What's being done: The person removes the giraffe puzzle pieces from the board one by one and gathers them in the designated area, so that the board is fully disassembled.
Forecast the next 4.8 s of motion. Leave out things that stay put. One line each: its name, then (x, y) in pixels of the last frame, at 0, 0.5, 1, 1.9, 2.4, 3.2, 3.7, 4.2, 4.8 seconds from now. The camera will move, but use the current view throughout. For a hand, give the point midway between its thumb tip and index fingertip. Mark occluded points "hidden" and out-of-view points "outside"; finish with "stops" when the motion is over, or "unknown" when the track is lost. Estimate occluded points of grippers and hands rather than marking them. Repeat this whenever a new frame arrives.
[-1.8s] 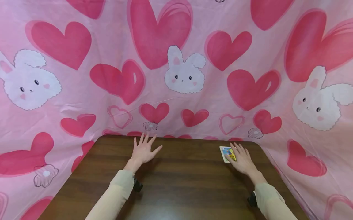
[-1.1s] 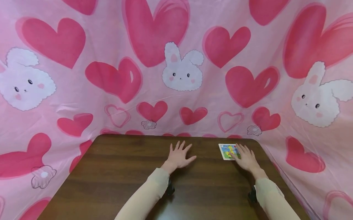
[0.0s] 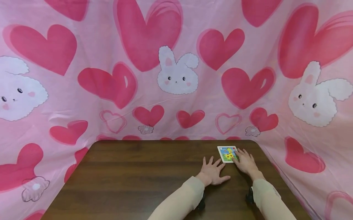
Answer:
giraffe puzzle board: (228, 154) (227, 155) (221, 157) (198, 162) (185, 165) (160, 166) (152, 166) (148, 166) (147, 166)
right hand: (235, 157) (234, 158) (227, 162) (204, 167) (189, 171) (164, 171) (154, 173) (150, 173) (152, 170)

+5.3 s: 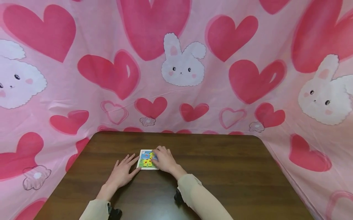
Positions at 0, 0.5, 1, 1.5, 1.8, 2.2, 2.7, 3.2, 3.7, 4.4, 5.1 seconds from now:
right hand: (150, 157) (146, 157) (145, 157) (145, 157) stops

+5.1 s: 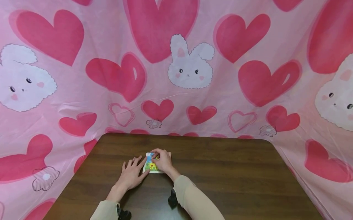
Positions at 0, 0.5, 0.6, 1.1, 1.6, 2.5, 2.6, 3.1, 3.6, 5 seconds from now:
blue sky corner puzzle piece: (152, 155) (154, 150) (157, 149) (173, 144) (186, 143) (186, 149) stops
right hand: (150, 157) (154, 152) (156, 150) (173, 144) (187, 143) (186, 149) (186, 149) (185, 150) (172, 151) (154, 161)

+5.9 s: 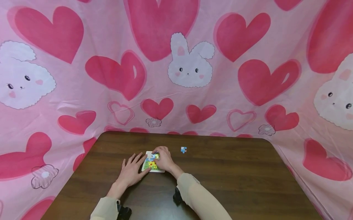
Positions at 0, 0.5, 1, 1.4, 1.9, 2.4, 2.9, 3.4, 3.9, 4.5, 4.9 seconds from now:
yellow giraffe head puzzle piece: (155, 156) (155, 156) (156, 156) (157, 156) (159, 154) (166, 148) (179, 146) (192, 146) (202, 148) (200, 149) (200, 150)
right hand: (152, 159) (151, 158) (153, 158) (154, 157) (156, 156) (164, 150) (178, 148) (193, 148) (203, 150) (201, 152) (201, 153)

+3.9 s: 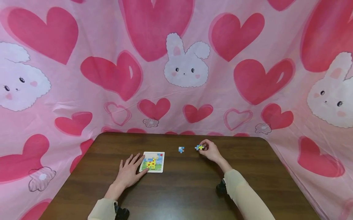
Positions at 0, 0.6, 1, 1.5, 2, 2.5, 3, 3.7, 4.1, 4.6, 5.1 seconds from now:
right hand: (200, 150) (199, 151) (198, 152) (191, 148) (175, 152) (163, 157) (157, 160) stops

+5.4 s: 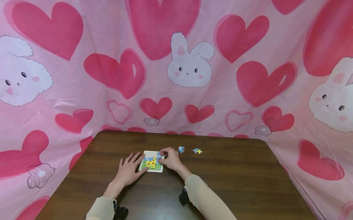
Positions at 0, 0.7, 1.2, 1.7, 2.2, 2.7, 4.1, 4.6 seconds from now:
blue puzzle piece with red spot: (160, 155) (164, 151) (176, 149) (194, 147) (210, 148) (215, 151) stops
right hand: (157, 158) (161, 153) (175, 149) (195, 148) (210, 148) (216, 151) (175, 154) (151, 159)

